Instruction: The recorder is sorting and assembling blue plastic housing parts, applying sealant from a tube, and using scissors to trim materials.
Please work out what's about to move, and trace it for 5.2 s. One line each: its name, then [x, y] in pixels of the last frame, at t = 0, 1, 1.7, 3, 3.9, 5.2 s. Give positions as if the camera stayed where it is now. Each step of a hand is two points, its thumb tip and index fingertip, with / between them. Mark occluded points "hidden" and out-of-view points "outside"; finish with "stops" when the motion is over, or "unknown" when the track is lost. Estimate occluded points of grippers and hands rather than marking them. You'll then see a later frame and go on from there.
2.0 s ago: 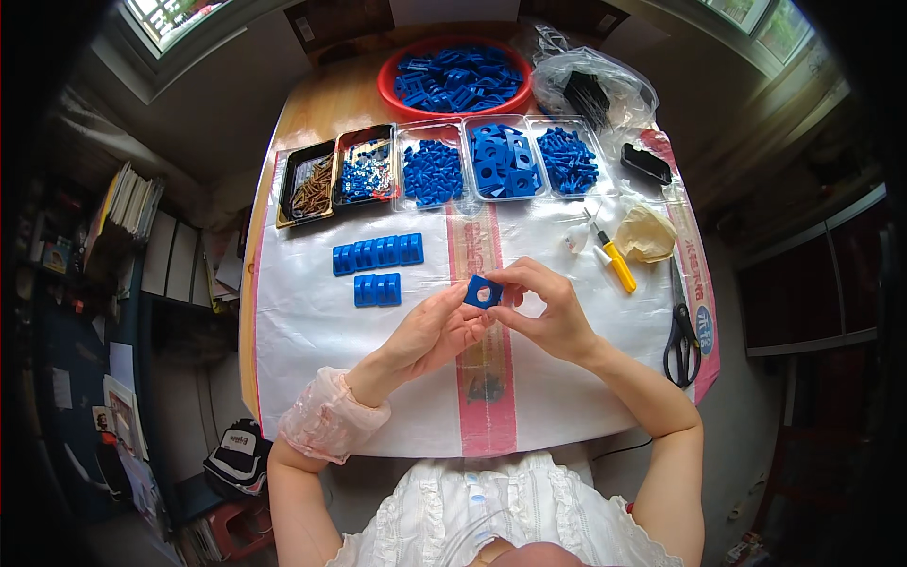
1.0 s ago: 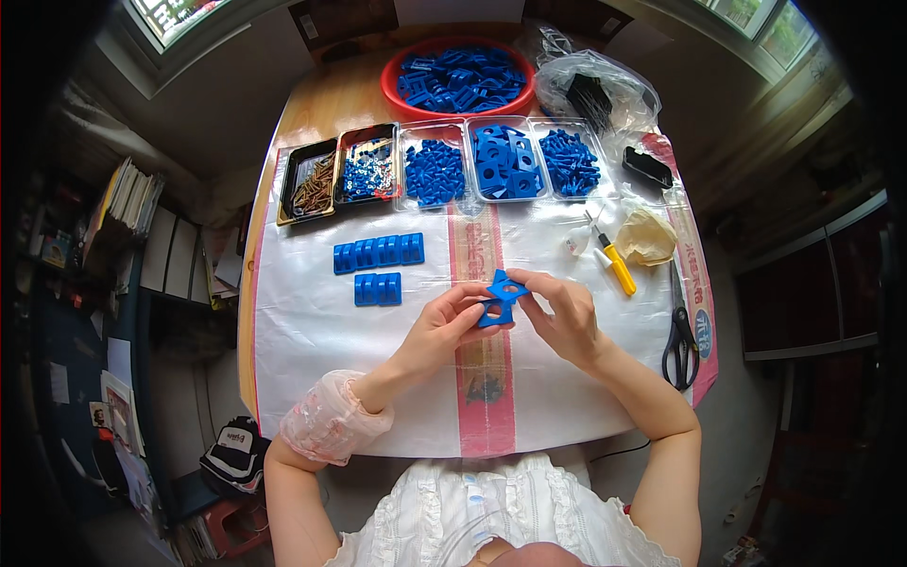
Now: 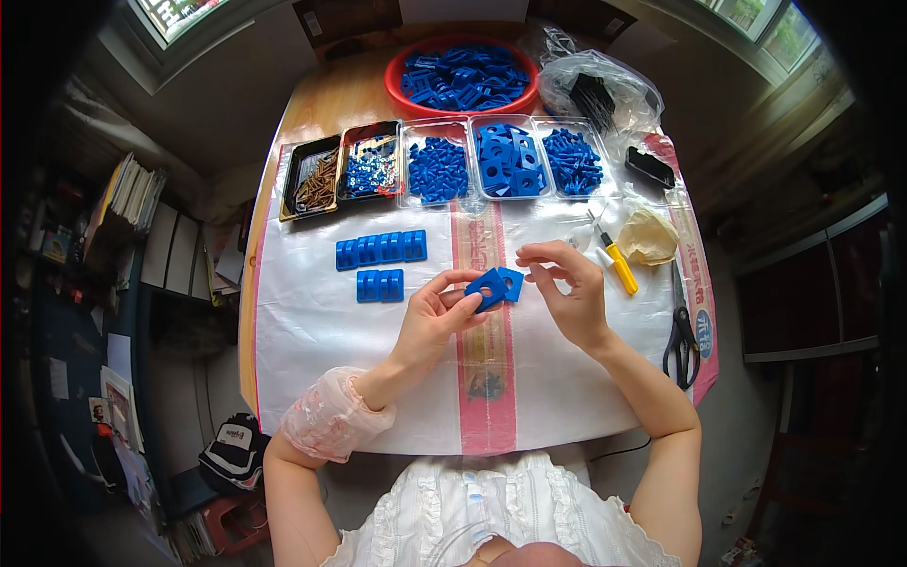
stack of blue square plates with holes: [495, 288] [510, 279] [505, 290] [501, 333] [492, 322] [493, 260]
left hand: [478, 296]/[482, 276] [487, 310]/[473, 259] [479, 310]/[481, 284] [497, 331]/[518, 325] [500, 327]/[503, 325] [509, 354]/[515, 350]
right hand: [528, 272]/[520, 252] [519, 296]/[521, 263] [509, 306]/[513, 279] [505, 359]/[488, 316] [502, 346]/[484, 306] [500, 276]/[499, 250]

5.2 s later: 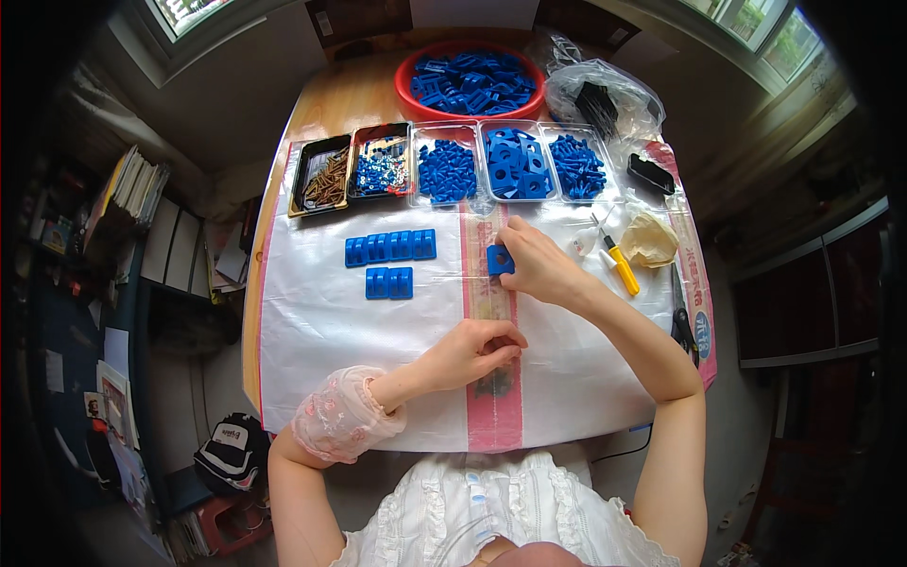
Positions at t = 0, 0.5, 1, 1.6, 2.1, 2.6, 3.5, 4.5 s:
small translucent sealant bottle: [580, 245] [580, 245] [580, 245] [580, 245] [590, 247] [536, 324] [541, 340] [547, 326]
left hand: [515, 351]/[521, 348] [514, 350]/[521, 346] [514, 352]/[521, 348] [513, 351]/[517, 348] [522, 336]/[530, 329] [546, 293]/[552, 286] [547, 286]/[545, 281] [555, 303]/[555, 300]
right hand: [506, 276]/[505, 251] [506, 288]/[496, 256] [536, 298]/[522, 273] [582, 256]/[602, 237] [571, 251]/[591, 248] [539, 341]/[528, 325] [541, 353]/[552, 338] [675, 341]/[686, 329]

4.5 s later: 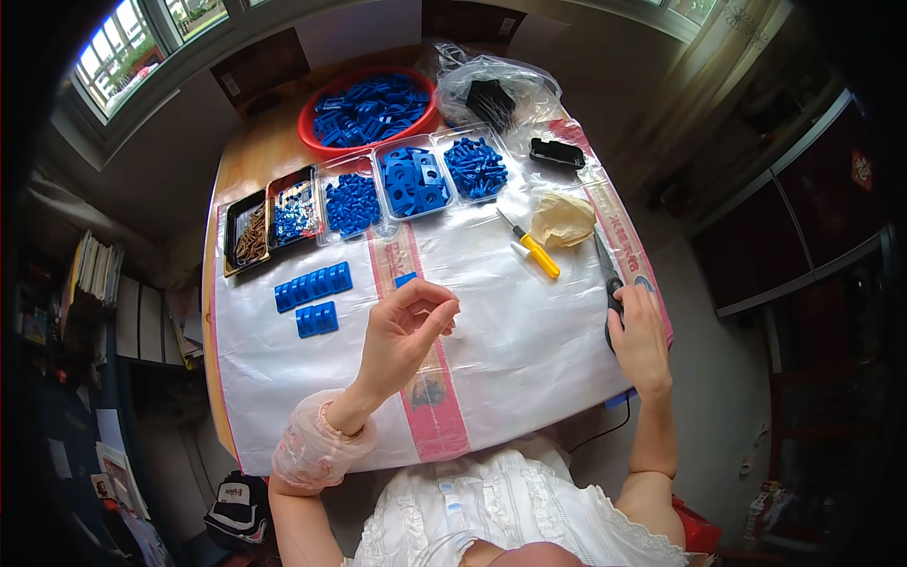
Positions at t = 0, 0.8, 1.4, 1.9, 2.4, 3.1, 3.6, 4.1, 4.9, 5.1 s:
black-handled scissors: [614, 286] [637, 291] [633, 271] [619, 238] [616, 211] [597, 210] [551, 144] [577, 124] [495, 181] [505, 191]
crumpled white tissue: hidden hidden hidden hidden hidden [520, 142] [520, 142] [556, 147] [463, 215] [467, 210]
left hand: [453, 307]/[455, 304] [450, 313]/[451, 307] [444, 310]/[446, 304] [446, 313]/[450, 307] [451, 317]/[454, 312] [468, 342]/[458, 282] [399, 251]/[419, 237] [436, 235]/[445, 232] [444, 195]/[456, 188] [439, 193]/[447, 187]
right hand: [612, 313]/[620, 298] [652, 329]/[665, 319] [645, 287]/[666, 279] [624, 264]/[642, 249] [629, 236]/[637, 225] [603, 233]/[617, 225] [547, 173]/[561, 158] [564, 137]/[580, 135] [509, 214]/[520, 188] [526, 228]/[542, 196]

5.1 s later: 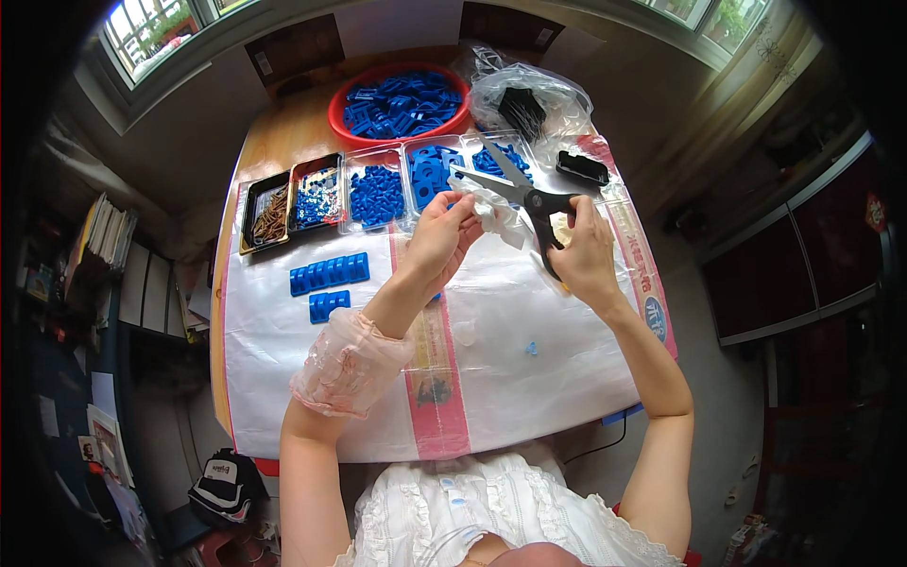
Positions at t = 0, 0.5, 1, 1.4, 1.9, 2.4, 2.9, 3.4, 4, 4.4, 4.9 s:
black-handled scissors: [533, 200] [524, 221] [551, 233] [534, 237] [572, 268] [601, 189] [609, 227] [580, 189] [606, 236] [635, 211] [599, 185]
crumpled white tissue: [495, 214] [490, 217] [473, 207] [489, 222] [473, 197] [539, 235] [607, 264] [564, 233] [544, 218] stops
crumpled beige paper: [564, 230] [564, 230] [564, 230] [564, 230] [564, 230] [564, 230] [564, 230] [549, 207] [616, 224] [611, 234] [574, 215]
left hand: [468, 194]/[476, 189] [473, 212]/[478, 195] [459, 208]/[463, 188] [480, 211]/[484, 188] [457, 202]/[459, 179] [523, 225]/[527, 216] [453, 249]/[461, 246] [417, 321]/[426, 317] stops
right hand: [550, 239]/[568, 209] [541, 261]/[563, 223] [555, 265]/[549, 276] [567, 245]/[543, 297] [604, 284]/[576, 326] [551, 240]/[567, 224] [612, 261]/[620, 247] [573, 216]/[583, 211] [594, 269]/[610, 260] [624, 233]/[640, 234] [594, 208]/[607, 208]

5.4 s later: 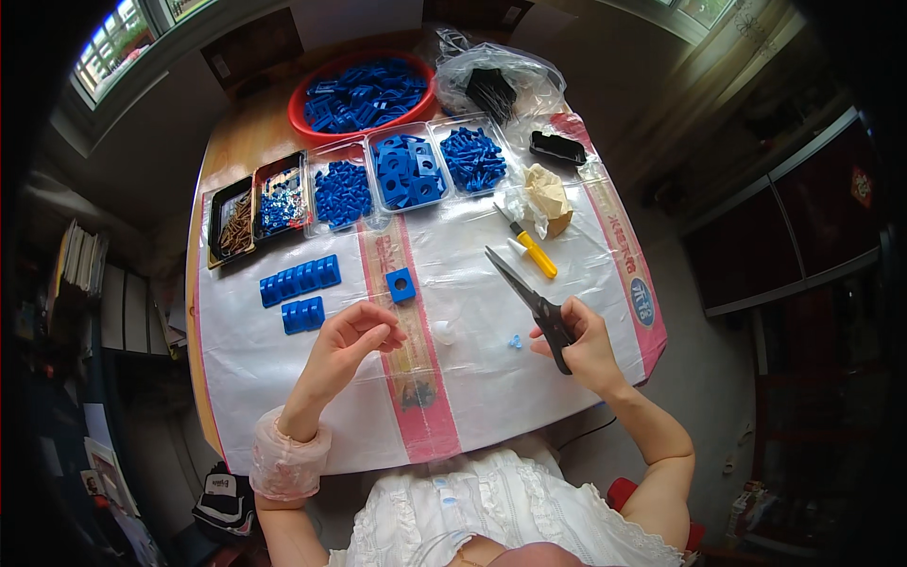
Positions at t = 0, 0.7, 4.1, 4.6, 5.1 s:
black-handled scissors: [541, 308] [572, 251] hidden hidden [794, 423]
right hand: [530, 341]/[555, 327] [555, 293]/[578, 282] unknown

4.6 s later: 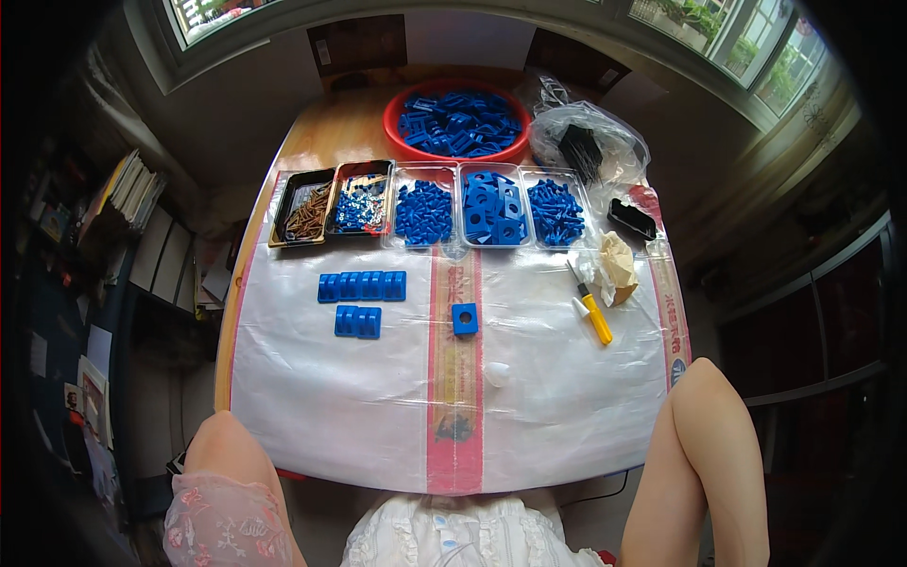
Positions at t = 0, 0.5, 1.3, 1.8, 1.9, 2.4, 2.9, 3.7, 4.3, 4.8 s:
black-handled scissors: hidden [799, 503] [585, 371] [554, 370] [556, 370] [558, 370] [563, 373] [555, 378] [538, 361] [533, 360]

